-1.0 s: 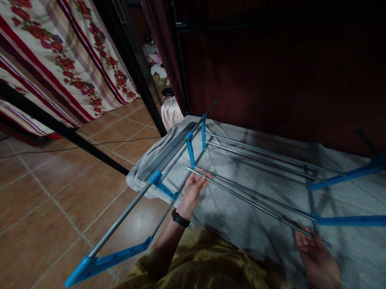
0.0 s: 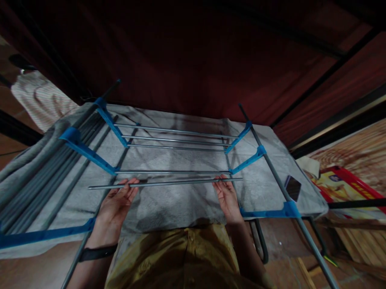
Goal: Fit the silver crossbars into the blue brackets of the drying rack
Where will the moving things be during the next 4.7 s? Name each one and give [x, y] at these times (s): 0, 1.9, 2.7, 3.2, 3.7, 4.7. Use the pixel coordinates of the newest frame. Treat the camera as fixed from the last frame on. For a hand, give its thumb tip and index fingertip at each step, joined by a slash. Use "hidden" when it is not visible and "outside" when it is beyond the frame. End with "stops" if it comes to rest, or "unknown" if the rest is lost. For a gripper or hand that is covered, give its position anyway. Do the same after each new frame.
silver crossbar: [169, 183] [172, 186] [168, 184] [158, 182] [142, 179] [118, 159]
left hand: [130, 187]/[127, 183] [133, 182]/[136, 178] [116, 180]/[122, 182] [142, 184]/[135, 175] [134, 180]/[127, 169] [158, 186]/[152, 173]

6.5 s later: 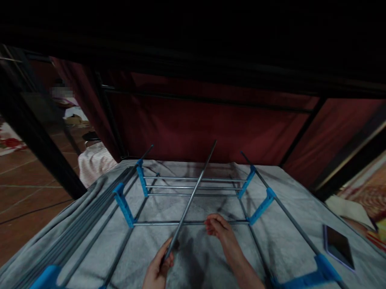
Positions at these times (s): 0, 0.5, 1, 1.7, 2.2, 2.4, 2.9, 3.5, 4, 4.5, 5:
silver crossbar: [192, 197] [208, 218] [202, 223] [204, 226] [207, 179] [195, 164] [140, 173] [151, 244] [167, 246] [172, 241] [176, 236]
right hand: [212, 218]/[208, 221] [237, 193]/[234, 190] [248, 192]/[245, 191] [251, 200]/[251, 199] [217, 212]/[214, 206] [196, 243]/[194, 233] [199, 255]/[196, 250] [236, 227]/[236, 222] [250, 223]/[251, 222] [252, 215]/[253, 217] [251, 215]/[254, 220]

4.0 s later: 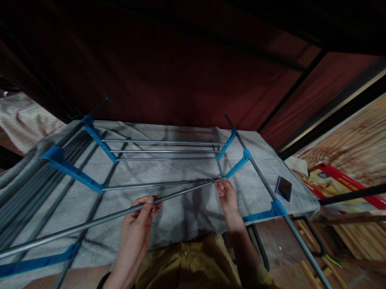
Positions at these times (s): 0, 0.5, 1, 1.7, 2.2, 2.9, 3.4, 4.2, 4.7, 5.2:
silver crossbar: [136, 209] [143, 203] [148, 198] [152, 195] [155, 193] [174, 184] [168, 182] [171, 179] [173, 178] [174, 178]
left hand: [154, 200]/[153, 201] [156, 197]/[155, 196] [147, 198]/[145, 198] [145, 197]/[144, 199] [142, 195]/[142, 194] [89, 189]/[83, 191] [83, 189]/[74, 188] [88, 183]/[69, 174] [87, 182]/[84, 173] [88, 181]/[83, 173]
right hand: [222, 181]/[224, 180] [225, 174]/[226, 175] [224, 174]/[226, 178] [224, 173]/[226, 178] [224, 173]/[227, 177] [228, 178]/[230, 178] [194, 189]/[195, 186] [152, 183]/[135, 178] [153, 181]/[137, 179] [155, 180]/[137, 177]

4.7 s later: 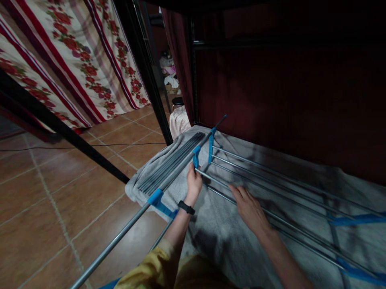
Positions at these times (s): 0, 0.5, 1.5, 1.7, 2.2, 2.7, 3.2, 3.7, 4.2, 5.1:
left hand: [198, 170]/[199, 163] [198, 170]/[198, 163] [199, 170]/[198, 163] [199, 172]/[199, 163] [200, 177]/[199, 169] [201, 174]/[200, 170] [201, 175]/[200, 170] [201, 177]/[200, 173] [200, 179]/[199, 175] [199, 181]/[196, 174]
right hand: [242, 199]/[228, 187] [244, 199]/[230, 186] [243, 200]/[229, 186] [242, 200]/[229, 188] [241, 200]/[228, 188] [240, 201]/[227, 190] [237, 200]/[227, 190] [209, 183]/[209, 183] [208, 182]/[209, 184] [210, 179]/[209, 178]

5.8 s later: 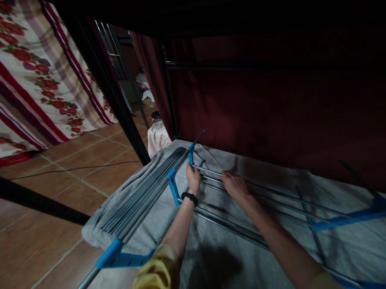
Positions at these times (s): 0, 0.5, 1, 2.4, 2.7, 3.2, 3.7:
drying rack with blue brackets: [241, 234] [240, 233] [241, 235] [242, 235] [242, 236] [240, 234] [233, 229]
right hand: [221, 177]/[222, 178] [221, 176]/[223, 178] [221, 176]/[223, 178] [221, 176]/[223, 179] [221, 176]/[223, 179] [231, 188]/[227, 179] [338, 231]/[357, 225]

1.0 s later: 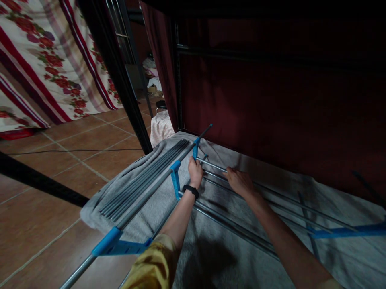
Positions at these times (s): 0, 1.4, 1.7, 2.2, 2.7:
drying rack with blue brackets: [239, 234] [240, 234] [240, 235] [238, 232] [231, 226]
left hand: [197, 161]/[198, 160] [197, 161]/[199, 158] [197, 161]/[198, 158] [198, 160]/[198, 158] [199, 157]/[197, 152]
right hand: [224, 173]/[226, 175] [224, 173]/[226, 176] [224, 172]/[226, 176] [235, 186]/[231, 176] [340, 240]/[360, 237]

